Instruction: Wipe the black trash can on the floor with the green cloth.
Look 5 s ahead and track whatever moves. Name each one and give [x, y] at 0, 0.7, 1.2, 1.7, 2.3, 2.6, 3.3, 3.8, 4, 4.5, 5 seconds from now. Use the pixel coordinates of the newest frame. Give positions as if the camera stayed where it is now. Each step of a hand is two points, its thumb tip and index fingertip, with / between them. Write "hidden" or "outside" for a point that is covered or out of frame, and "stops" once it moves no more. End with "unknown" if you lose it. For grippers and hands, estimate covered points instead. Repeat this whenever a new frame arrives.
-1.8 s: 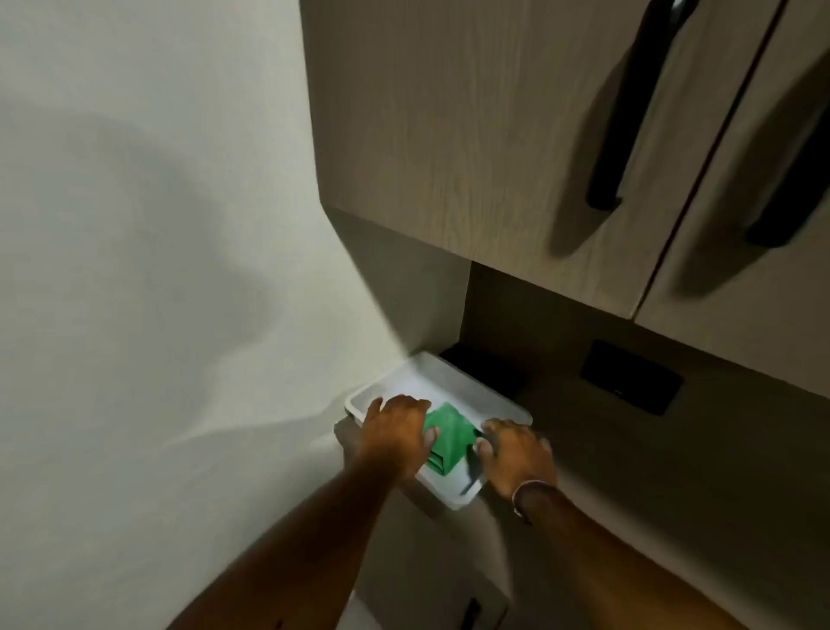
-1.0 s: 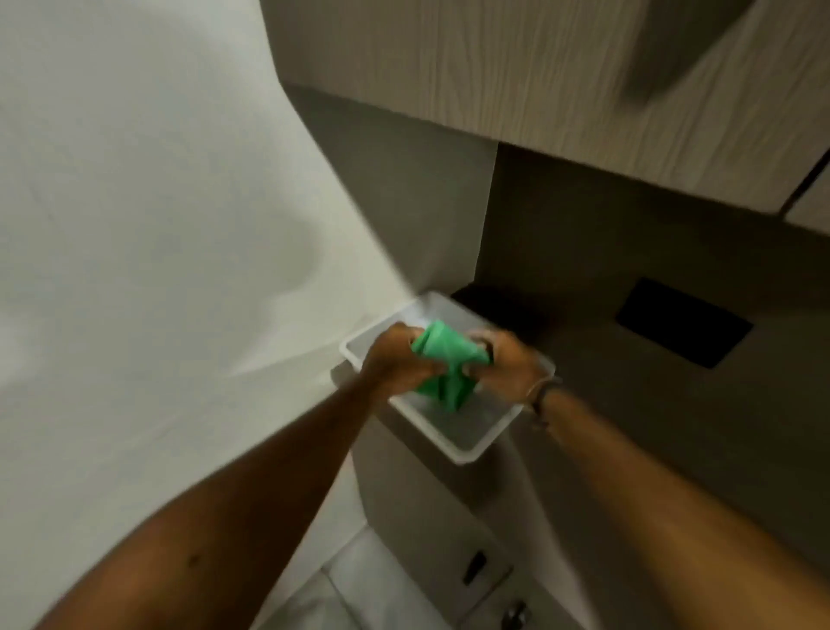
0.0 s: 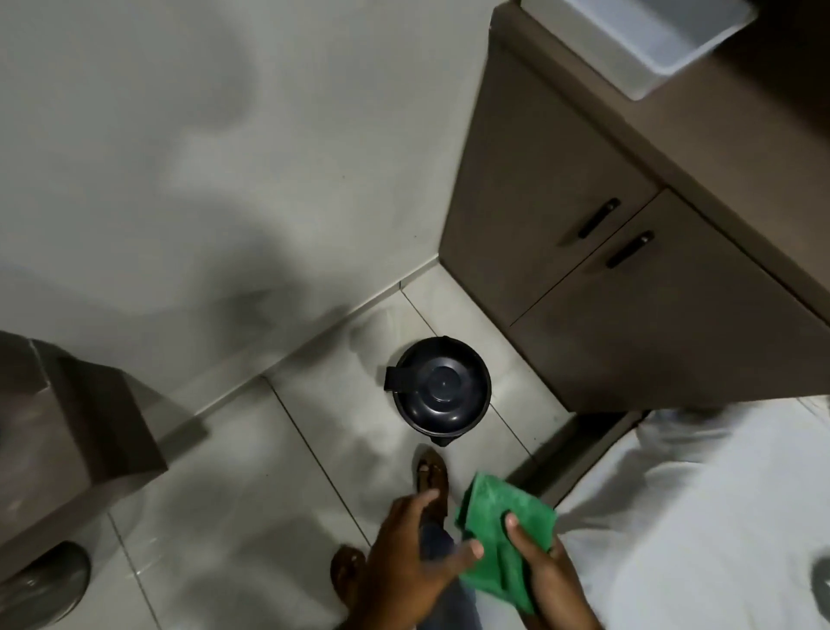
green cloth: [506, 539] [437, 352] [433, 357] [414, 360] [424, 355] [456, 356] [471, 416] [488, 417] [463, 375] [432, 378] [468, 386]
left hand: [489, 557]/[450, 492] [445, 431]/[394, 377] [440, 434]/[391, 381] [437, 427]/[400, 381] [443, 442]/[394, 382] [442, 441]/[393, 382] [440, 444]/[398, 383] [436, 437]/[396, 370] [434, 433]/[400, 365] stops
right hand: [498, 524]/[488, 512] [440, 364]/[440, 341] [427, 367]/[436, 346] [407, 368]/[408, 353] [419, 359]/[421, 349] [449, 358]/[459, 351] [465, 416]/[476, 415] [491, 411]/[488, 407] [458, 381]/[463, 367] [426, 389]/[427, 369] [465, 395]/[467, 374]

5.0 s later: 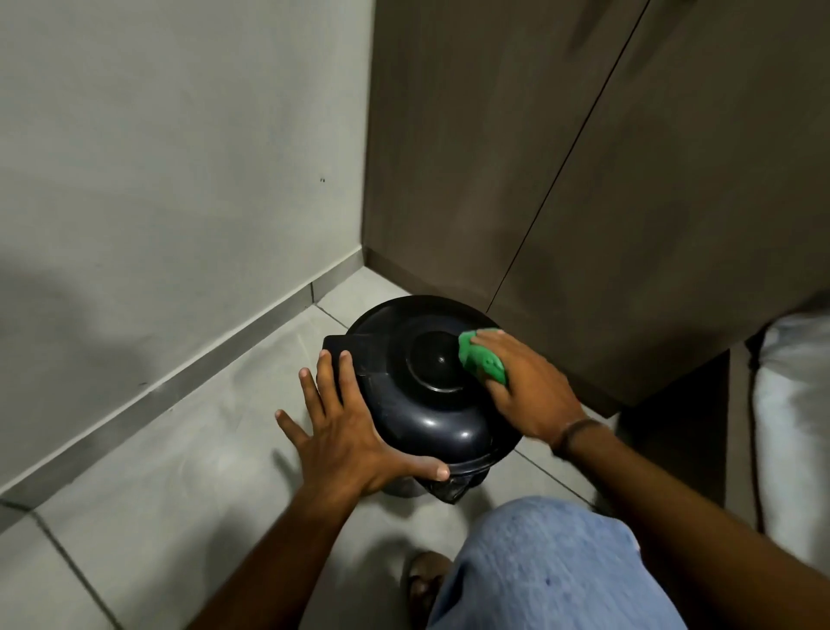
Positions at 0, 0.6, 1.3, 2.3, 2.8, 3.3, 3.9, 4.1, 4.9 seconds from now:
green cloth: [481, 359] [367, 368] [483, 319] [500, 318] [402, 337] [532, 374] [466, 499] [453, 498] [430, 355]
black trash can: [431, 386] [431, 386] [431, 386] [457, 407] stops
left hand: [452, 475]/[344, 350] [448, 465]/[332, 348] [457, 463]/[338, 351] [467, 471]/[348, 359] [413, 483]/[382, 331] [418, 480]/[385, 335] [415, 485]/[380, 336] [421, 481]/[379, 335] [423, 481]/[373, 336]
right hand: [483, 376]/[472, 337] [364, 387]/[350, 347] [472, 326]/[488, 317] [495, 298]/[497, 286] [406, 350]/[401, 325] [519, 386]/[527, 365] [464, 485]/[470, 472] [471, 464]/[451, 462] [404, 372]/[416, 337]

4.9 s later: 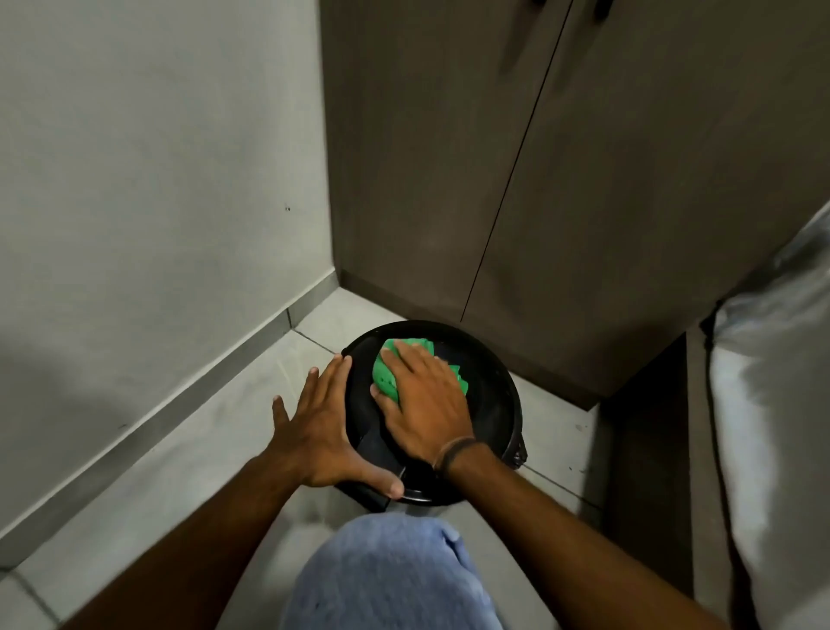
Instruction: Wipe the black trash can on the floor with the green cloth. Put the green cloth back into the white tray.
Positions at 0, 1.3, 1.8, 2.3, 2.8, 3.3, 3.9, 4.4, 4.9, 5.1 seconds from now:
green cloth: [399, 368] [478, 484] [429, 356] [432, 377] [450, 336] [448, 458] [426, 327] [444, 35] outside outside
left hand: [400, 490]/[344, 355] [407, 488]/[345, 354] [405, 488]/[344, 354] [410, 488]/[344, 357] [408, 492]/[346, 356] [411, 488]/[350, 358] [409, 492]/[349, 355] [355, 324]/[346, 320] outside outside
right hand: [375, 387]/[385, 352] [481, 460]/[482, 447] [410, 373]/[417, 347] [437, 400]/[424, 372] [452, 352]/[446, 330] [433, 498]/[427, 442] [420, 332]/[416, 324] unknown

